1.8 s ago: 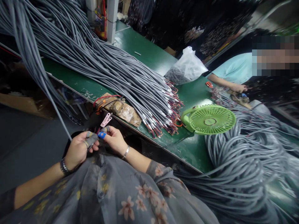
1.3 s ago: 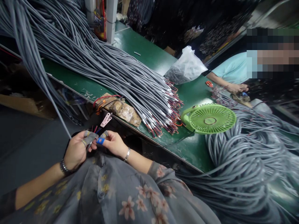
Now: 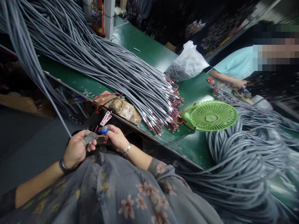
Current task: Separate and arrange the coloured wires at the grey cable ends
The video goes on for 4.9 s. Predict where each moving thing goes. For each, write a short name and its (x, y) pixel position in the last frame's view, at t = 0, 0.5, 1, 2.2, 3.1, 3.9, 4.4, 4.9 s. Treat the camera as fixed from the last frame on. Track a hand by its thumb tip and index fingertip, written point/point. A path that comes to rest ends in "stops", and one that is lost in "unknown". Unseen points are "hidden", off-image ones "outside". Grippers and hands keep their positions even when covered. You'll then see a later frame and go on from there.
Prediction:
left hand: (98, 136)/(93, 139) (99, 137)/(94, 139) (97, 137)/(92, 138) (102, 136)/(96, 139) (103, 131)/(97, 134) (101, 135)/(96, 136) (102, 133)/(97, 135) (99, 136)/(94, 138)
right hand: (97, 129)/(104, 133) (93, 132)/(102, 134) (105, 124)/(106, 130) (108, 108)/(103, 120) (109, 109)/(102, 116) (105, 113)/(103, 120) (108, 108)/(103, 116) (105, 111)/(104, 119)

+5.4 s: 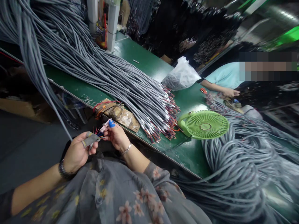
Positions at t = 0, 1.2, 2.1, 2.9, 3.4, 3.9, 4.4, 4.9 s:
grey cable with coloured wire ends: (64, 127) (64, 128) (64, 128) (66, 133) (66, 132) (66, 127) (67, 128) (64, 127)
left hand: (99, 139)/(93, 139) (99, 140)/(95, 140) (101, 143)/(95, 145) (103, 147)/(97, 150) (103, 145)/(99, 149) (104, 140)/(98, 144) (103, 140)/(99, 144) (100, 143)/(95, 145)
right hand: (106, 117)/(105, 127) (106, 119)/(103, 124) (108, 117)/(101, 127) (97, 137)/(100, 137) (96, 134)/(102, 138) (107, 121)/(105, 130) (107, 115)/(103, 124) (108, 115)/(103, 127)

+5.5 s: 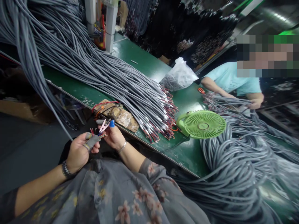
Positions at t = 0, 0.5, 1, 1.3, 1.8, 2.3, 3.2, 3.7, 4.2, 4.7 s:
grey cable with coloured wire ends: (64, 128) (64, 129) (63, 128) (63, 128) (63, 128) (64, 135) (65, 132) (62, 133) (62, 133) (61, 127)
left hand: (100, 140)/(95, 141) (100, 141)/(94, 144) (97, 139)/(93, 140) (97, 138)/(93, 140) (98, 139)/(93, 141) (103, 151)/(99, 151) (102, 150)/(96, 149) (99, 145)/(95, 147) stops
right hand: (108, 115)/(98, 127) (111, 115)/(100, 126) (105, 118)/(102, 127) (108, 119)/(101, 128) (108, 117)/(101, 126) (95, 144)/(100, 142) (91, 142)/(98, 140) (90, 141)/(99, 139) (91, 140)/(99, 140) (110, 118)/(105, 129)

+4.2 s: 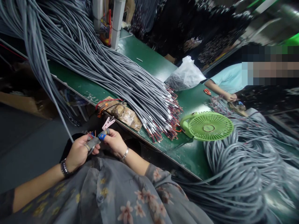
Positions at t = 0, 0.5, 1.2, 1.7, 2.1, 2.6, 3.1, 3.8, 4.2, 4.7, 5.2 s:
grey cable with coloured wire ends: (66, 128) (65, 122) (70, 122) (69, 122) (70, 122) (68, 123) (67, 124) (67, 124) (67, 130) (67, 129) (66, 122)
right hand: (94, 136)/(102, 137) (113, 116)/(108, 126) (111, 112)/(103, 124) (109, 115)/(104, 124) (108, 113)/(104, 123) (109, 114)/(104, 123) (104, 130)/(103, 132) (101, 127)/(102, 134) (94, 139)/(103, 139) (99, 133)/(105, 134) (110, 119)/(107, 127)

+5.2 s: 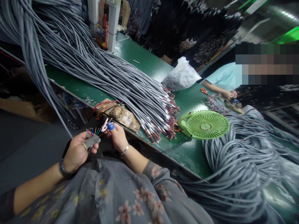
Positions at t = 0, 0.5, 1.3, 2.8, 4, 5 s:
grey cable with coloured wire ends: (64, 125) (67, 126) (65, 132) (65, 125) stops
left hand: (101, 139)/(95, 140) (104, 139)/(97, 140) (103, 144)/(98, 146) (104, 139)/(94, 139) (101, 138)/(96, 139) (100, 143)/(97, 140)
right hand: (108, 121)/(106, 129) (109, 113)/(103, 124) (101, 138)/(101, 139) (110, 121)/(106, 129) (106, 119)/(102, 127) (114, 131)/(108, 133)

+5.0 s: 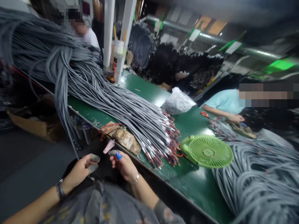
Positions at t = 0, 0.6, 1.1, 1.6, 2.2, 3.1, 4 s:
small bunch of grey cables: hidden (124, 123) (123, 123) (125, 123) (125, 123) (124, 122) (117, 125)
left hand: (102, 165)/(99, 161) (90, 120)/(97, 112) (88, 92)/(90, 80) (77, 91)/(79, 90) (89, 108)/(96, 105) (119, 109)/(121, 107) (132, 149)/(135, 147)
right hand: (116, 152)/(111, 155) (153, 165)/(147, 162) unknown

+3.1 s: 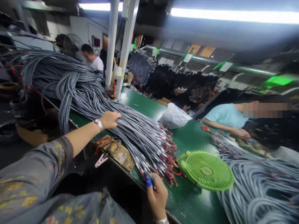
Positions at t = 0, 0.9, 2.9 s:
small bunch of grey cables: (121, 136) (114, 139) (123, 132)
green desk fan: (206, 170) (206, 170) (202, 162)
left hand: (115, 123)/(118, 121) (126, 164)/(128, 162) unknown
right hand: (149, 176)/(144, 176) (151, 182)/(148, 180) (206, 153)/(222, 147)

